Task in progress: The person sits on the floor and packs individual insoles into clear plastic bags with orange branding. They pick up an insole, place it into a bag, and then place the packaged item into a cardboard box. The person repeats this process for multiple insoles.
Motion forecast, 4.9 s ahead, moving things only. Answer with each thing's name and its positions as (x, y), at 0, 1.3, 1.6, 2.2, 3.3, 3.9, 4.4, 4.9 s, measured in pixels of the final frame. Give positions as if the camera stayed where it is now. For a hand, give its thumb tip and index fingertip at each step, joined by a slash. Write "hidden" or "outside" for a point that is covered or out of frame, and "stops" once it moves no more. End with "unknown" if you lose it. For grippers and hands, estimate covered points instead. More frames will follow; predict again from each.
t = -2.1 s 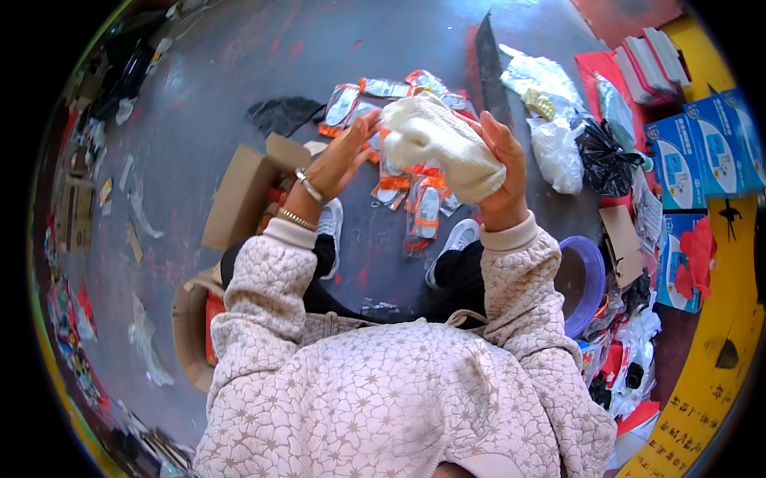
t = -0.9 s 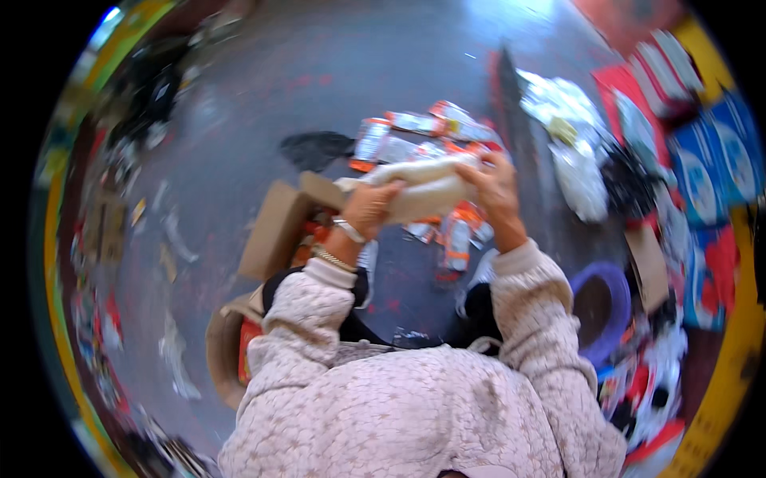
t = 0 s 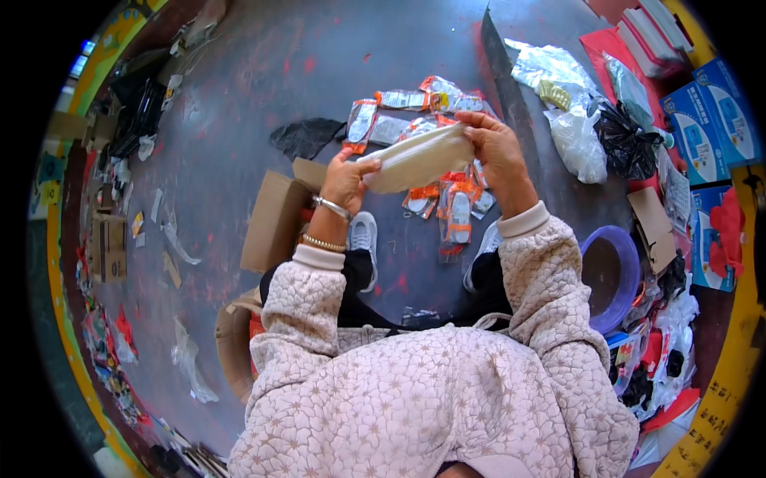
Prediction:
cream wiping cloth: (418, 159) (419, 153) (425, 148) (407, 171) (465, 227) (449, 237) (458, 172) (439, 165)
orange-branded insole packet: (458, 214) (458, 214) (458, 214) (458, 214) (458, 214) (455, 200) (448, 142) (388, 136)
left hand: (379, 163)/(361, 147) (402, 173)/(393, 142) (398, 168)/(395, 141) (368, 136)/(411, 136) (379, 155)/(391, 148) (397, 169)/(406, 169) (390, 161)/(402, 156) (381, 133)/(391, 130)
right hand: (462, 131)/(454, 116) (458, 122)/(454, 118) (470, 113)/(463, 116) (404, 153)/(396, 140) (454, 206)/(460, 214) (443, 216)/(456, 223) (447, 157)/(447, 156) (406, 139)/(408, 144)

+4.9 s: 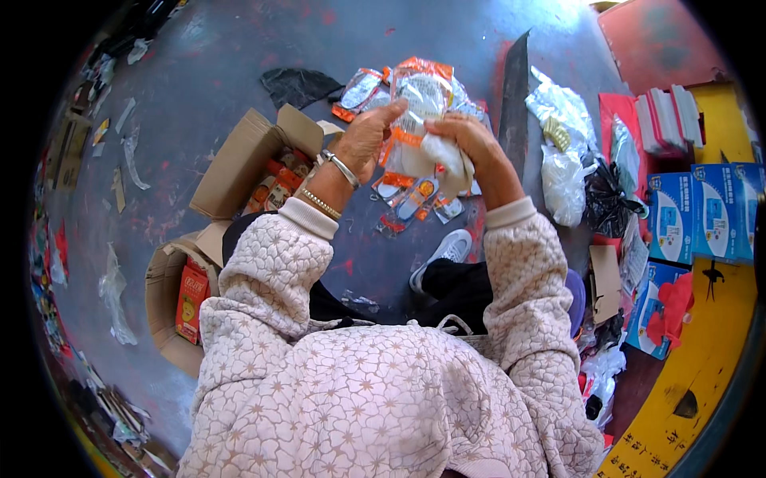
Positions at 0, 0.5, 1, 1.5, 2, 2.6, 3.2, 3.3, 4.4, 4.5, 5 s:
cream wiping cloth: (449, 161) (531, 175) (522, 135) (519, 145) (406, 177) (456, 179) (458, 228) (459, 233) (460, 168) (443, 163) (444, 128)
orange-branded insole packet: (416, 114) (447, 158) (435, 183) (425, 167) (402, 143) (380, 119) (400, 145) (398, 149) (436, 178) (431, 191) (425, 207)
left hand: (408, 108)/(415, 109) (445, 147)/(451, 100) (424, 183)/(449, 134) (427, 164)/(455, 128) (378, 111)/(411, 115) (343, 88)/(389, 82) (355, 74)/(365, 81) (340, 71)/(352, 81) (420, 122)/(464, 140) (412, 129)/(457, 144) (442, 200)/(454, 192)
right hand: (428, 124)/(425, 129) (569, 139)/(551, 139) (532, 120)/(534, 114) (533, 127)/(539, 126) (394, 160)/(390, 145) (479, 138)/(459, 141) (438, 192)/(431, 184) (443, 195)/(436, 190) (477, 127)/(481, 119) (444, 130)/(466, 108) (464, 127)/(454, 120)

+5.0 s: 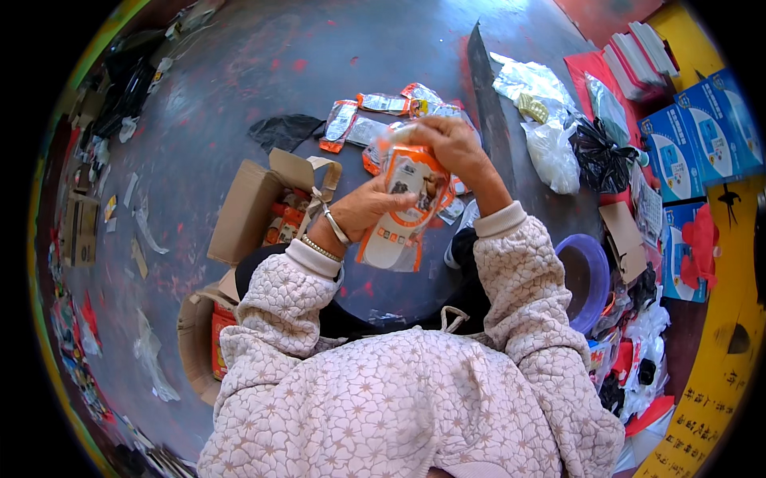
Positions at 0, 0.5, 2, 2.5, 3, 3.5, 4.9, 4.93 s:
cream wiping cloth: (405, 131) (355, 161) (462, 186) (484, 168) (477, 187) (506, 150) (452, 187) (451, 187)
orange-branded insole packet: (405, 206) (354, 151) (402, 170) (425, 141) (440, 140) (420, 142) (409, 148) (408, 148)
left hand: (413, 192)/(427, 185) (336, 134)/(373, 134) (369, 131)/(420, 155) (385, 175)/(397, 159) (397, 174)/(402, 165) (377, 156)/(387, 151) (354, 143)/(377, 138) (359, 143)/(380, 137)
right hand: (422, 125)/(412, 122) (370, 185)/(355, 169) (436, 141)/(431, 141) (466, 124)/(462, 131) (454, 132)/(447, 129) (520, 109)/(509, 114) (448, 143)/(439, 147) (445, 145)/(435, 149)

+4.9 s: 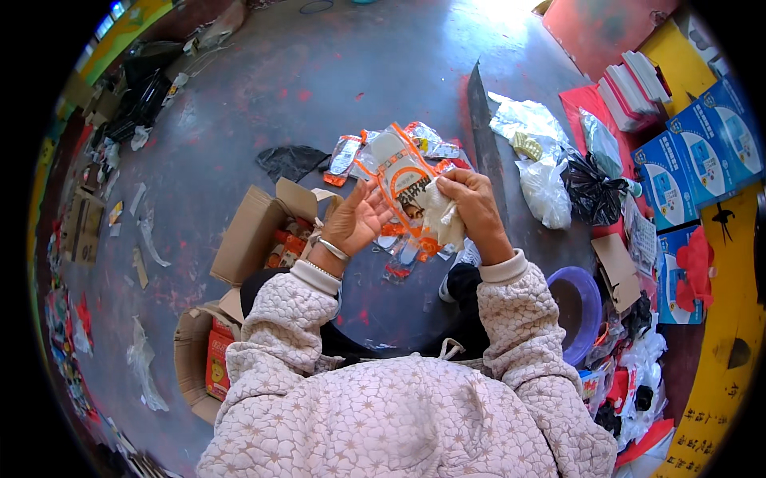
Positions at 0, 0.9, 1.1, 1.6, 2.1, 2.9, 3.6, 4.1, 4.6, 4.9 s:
cream wiping cloth: (444, 221) (469, 191) (414, 184) (461, 185) (442, 234) (456, 226) (461, 175) (472, 198) (475, 183) (425, 222)
orange-branded insole packet: (406, 184) (393, 221) (396, 232) (395, 235) (393, 217) (411, 206) (410, 220) (394, 219) (439, 125) (368, 164)
left hand: (362, 177)/(381, 172) (392, 193)/(403, 193) (393, 199)/(405, 190) (397, 209)/(407, 186) (382, 181)/(396, 176) (391, 197)/(410, 187) (393, 197)/(406, 194) (385, 188)/(398, 181) (350, 165)/(371, 163) (379, 168)/(394, 160)
right hand: (439, 182)/(431, 186) (462, 162)/(459, 156) (428, 183)/(427, 173) (459, 158)/(459, 153) (419, 196)/(413, 202) (439, 193)/(442, 196) (457, 150)/(457, 147) (465, 159)/(461, 171) (497, 145)/(486, 148) (427, 171)/(419, 182)

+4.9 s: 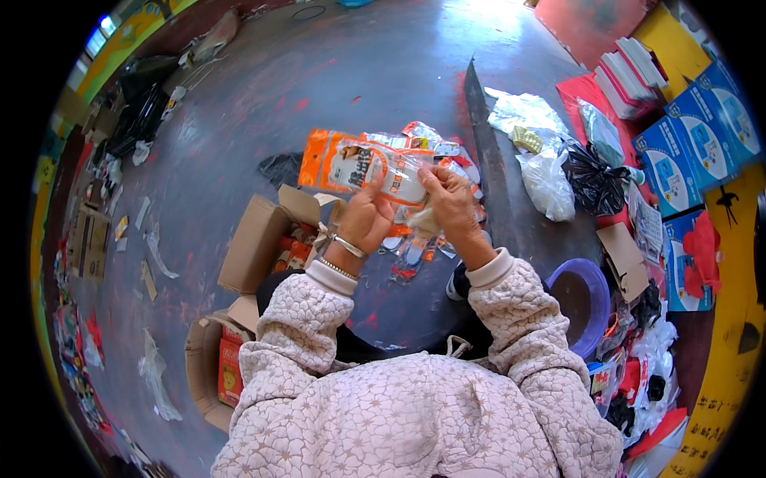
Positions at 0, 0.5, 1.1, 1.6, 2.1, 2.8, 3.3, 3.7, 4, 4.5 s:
cream wiping cloth: (425, 220) (455, 212) (426, 198) (427, 188) (458, 171) (467, 197) (450, 211) (438, 218) stops
orange-branded insole packet: (365, 166) (373, 168) (356, 169) (354, 169) (409, 193) (223, 259) (290, 258) (294, 243) stops
left hand: (376, 170)/(391, 161) (384, 182)/(397, 172) (361, 171)/(374, 162) (362, 167)/(380, 160) (406, 208)/(420, 199) (232, 272)/(231, 268) (285, 268)/(285, 264) (288, 256)/(287, 252) (285, 255)/(280, 248) (293, 282)/(291, 255)
right hand: (424, 169)/(417, 180) (435, 178)/(435, 188) (422, 179)/(424, 174) (432, 178)/(428, 172) (461, 144)/(462, 139) (461, 170)/(463, 171) (442, 186)/(444, 185) (432, 196)/(433, 195) stops

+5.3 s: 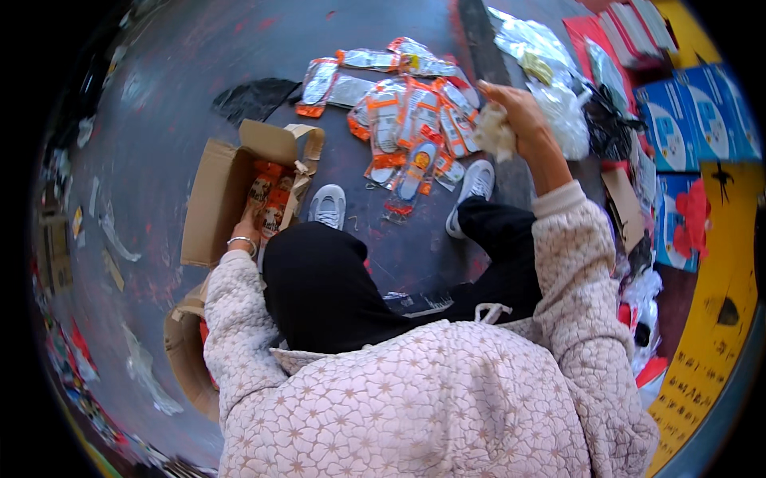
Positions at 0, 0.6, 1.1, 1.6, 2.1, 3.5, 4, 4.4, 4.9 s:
cream wiping cloth: (494, 129) (426, 180) (397, 196) (428, 182) (487, 123) (489, 85) (465, 87) (480, 150) (484, 159)
blue-edged insole in red-topped bag: (416, 170) (416, 170) (410, 166) (426, 166) (445, 78) (462, 180) (420, 134) (346, 98) (416, 58)
left hand: (255, 229)/(253, 206) (439, 153)/(452, 132) (428, 252)/(436, 229) (460, 221)/(468, 204) (406, 69)/(412, 61) (450, 188)/(459, 106) (411, 117)/(401, 86) (330, 77)/(319, 60) (349, 60)/(377, 50)
right hand: (479, 87)/(479, 99) (427, 159)/(428, 163) (392, 172)/(406, 179) (428, 161)/(427, 166) (455, 82)/(435, 87) (486, 62)/(488, 59) (464, 50)/(464, 51) (459, 120)/(452, 121) (449, 112)/(436, 120)

